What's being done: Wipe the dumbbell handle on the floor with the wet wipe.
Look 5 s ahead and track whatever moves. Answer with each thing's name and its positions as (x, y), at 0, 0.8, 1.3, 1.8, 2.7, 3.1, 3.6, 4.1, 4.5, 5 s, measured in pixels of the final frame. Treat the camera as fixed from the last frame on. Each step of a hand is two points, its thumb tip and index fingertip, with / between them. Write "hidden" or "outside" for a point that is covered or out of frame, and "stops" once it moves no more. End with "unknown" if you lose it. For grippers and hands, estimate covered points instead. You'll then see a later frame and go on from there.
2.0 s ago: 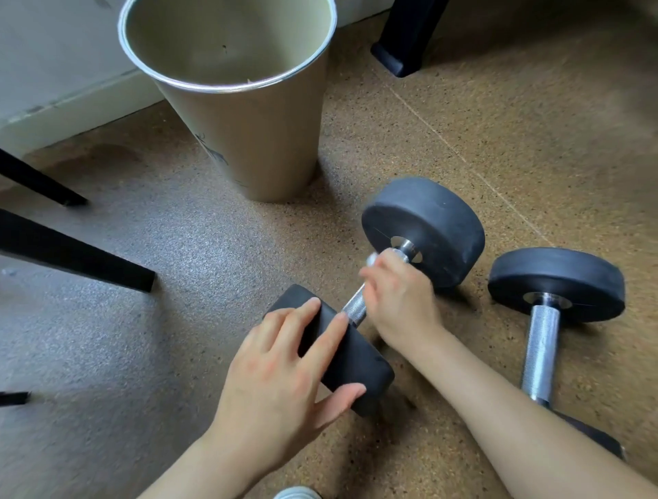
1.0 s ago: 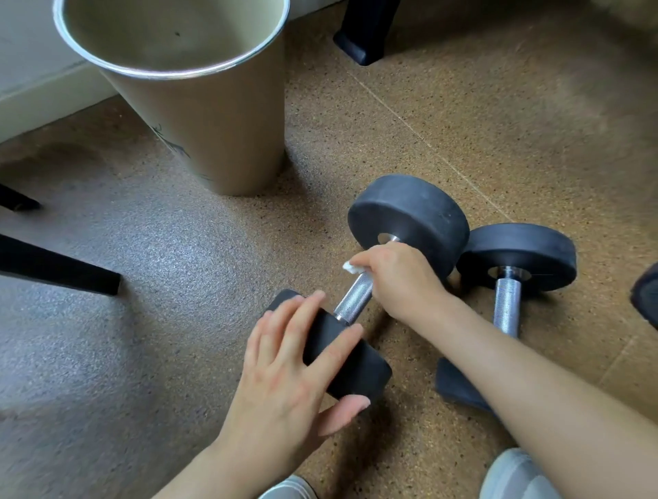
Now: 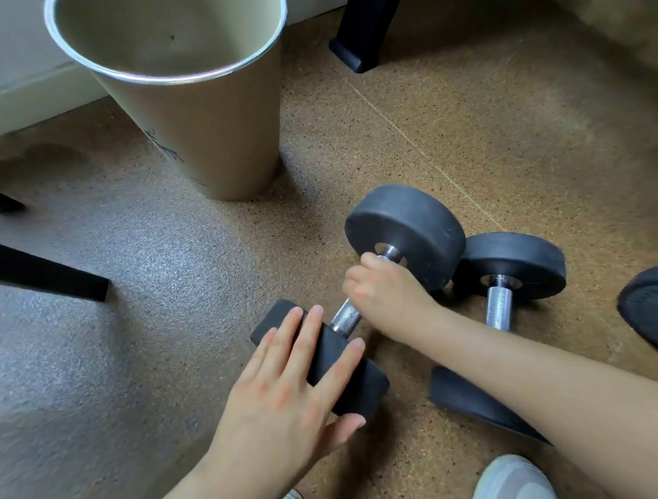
white wet wipe: hidden (361, 262) (337, 254) (313, 245) (263, 257) (243, 235) (253, 191) (248, 198) (226, 197) (277, 72)
larger black dumbbell with chrome handle: (363, 295) (355, 290) (328, 273) (304, 257) (284, 235) (269, 224) (254, 225) (256, 224) (257, 225) (270, 232)
left hand: (359, 412)/(348, 343) (336, 391)/(300, 304) (317, 368)/(271, 294) (288, 305)/(233, 247) (278, 298)/(213, 228) (267, 293)/(185, 220) (239, 274)/(172, 192) (234, 270)/(169, 185) (236, 274)/(167, 192) (296, 93)/(292, 93)
right hand: (368, 289)/(371, 303) (370, 273)/(363, 262) (349, 262)/(347, 255) (319, 250)/(317, 243) (274, 263)/(265, 260) (259, 233)/(249, 238) (262, 199)/(264, 201) (264, 211)/(258, 204) (241, 205)/(230, 198) (280, 71)/(270, 73)

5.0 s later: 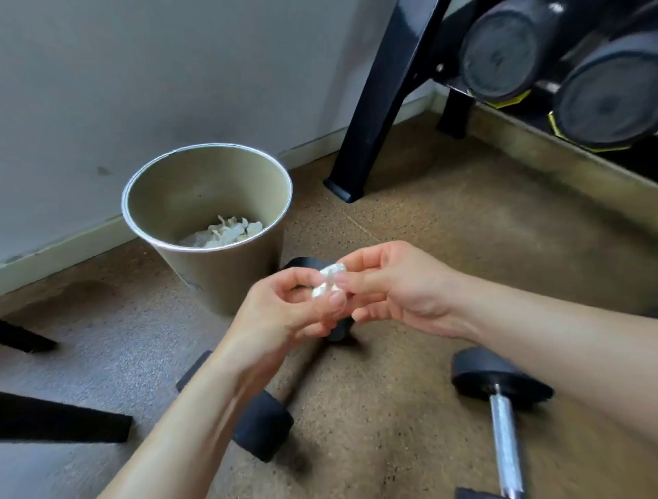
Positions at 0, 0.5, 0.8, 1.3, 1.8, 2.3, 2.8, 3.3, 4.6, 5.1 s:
white wet wipe: (329, 281) outside outside outside outside outside outside outside outside outside
left hand: (347, 303)/(337, 289) outside outside outside outside outside outside outside outside outside
right hand: (331, 280)/(322, 278) outside/(649, 322) outside outside outside outside outside outside outside outside

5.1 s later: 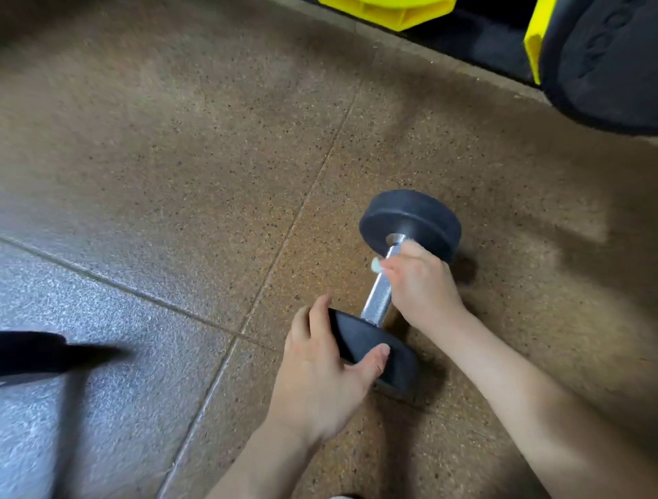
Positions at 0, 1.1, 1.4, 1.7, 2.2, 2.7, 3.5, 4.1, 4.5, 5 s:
white wet wipe: (377, 265) (431, 286) (439, 291) (439, 309) (456, 339) (481, 298) (508, 342) (511, 300) (508, 308) (473, 360)
small black dumbbell with chrome handle: (385, 283) (463, 312) (484, 322) (502, 329) (550, 337) (584, 356) (648, 390) outside outside outside
left hand: (391, 352)/(331, 287) (474, 408)/(403, 339) (458, 389)/(408, 337) (483, 402)/(425, 349) (511, 418)/(460, 366) (515, 436)/(515, 390) (576, 473)/(582, 466) (483, 439)/(507, 430) (499, 423)/(486, 390) (482, 405)/(434, 378)
right hand: (391, 277)/(383, 274) (445, 282)/(431, 285) (443, 289)/(445, 302) (447, 308)/(448, 318) (457, 355)/(442, 346) (488, 302)/(504, 326) (515, 340)/(504, 347) (519, 301)/(518, 325) (509, 308)/(507, 318) (468, 348)/(469, 355)

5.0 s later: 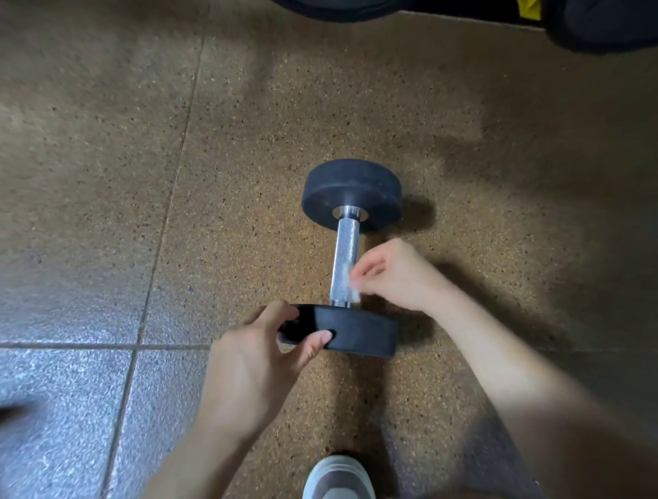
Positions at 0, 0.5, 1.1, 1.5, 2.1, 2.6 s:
white wet wipe: (355, 290) (335, 268) (332, 259) (277, 170) hidden hidden
small black dumbbell with chrome handle: (345, 260) (307, 260) (228, 259) hidden hidden hidden
left hand: (334, 332)/(302, 321) (319, 334)/(298, 290) (289, 325)/(257, 311) (187, 195)/(196, 185) unknown
right hand: (349, 281)/(350, 287) (342, 272)/(341, 274) (343, 253)/(332, 257) (281, 190)/(259, 167) unknown

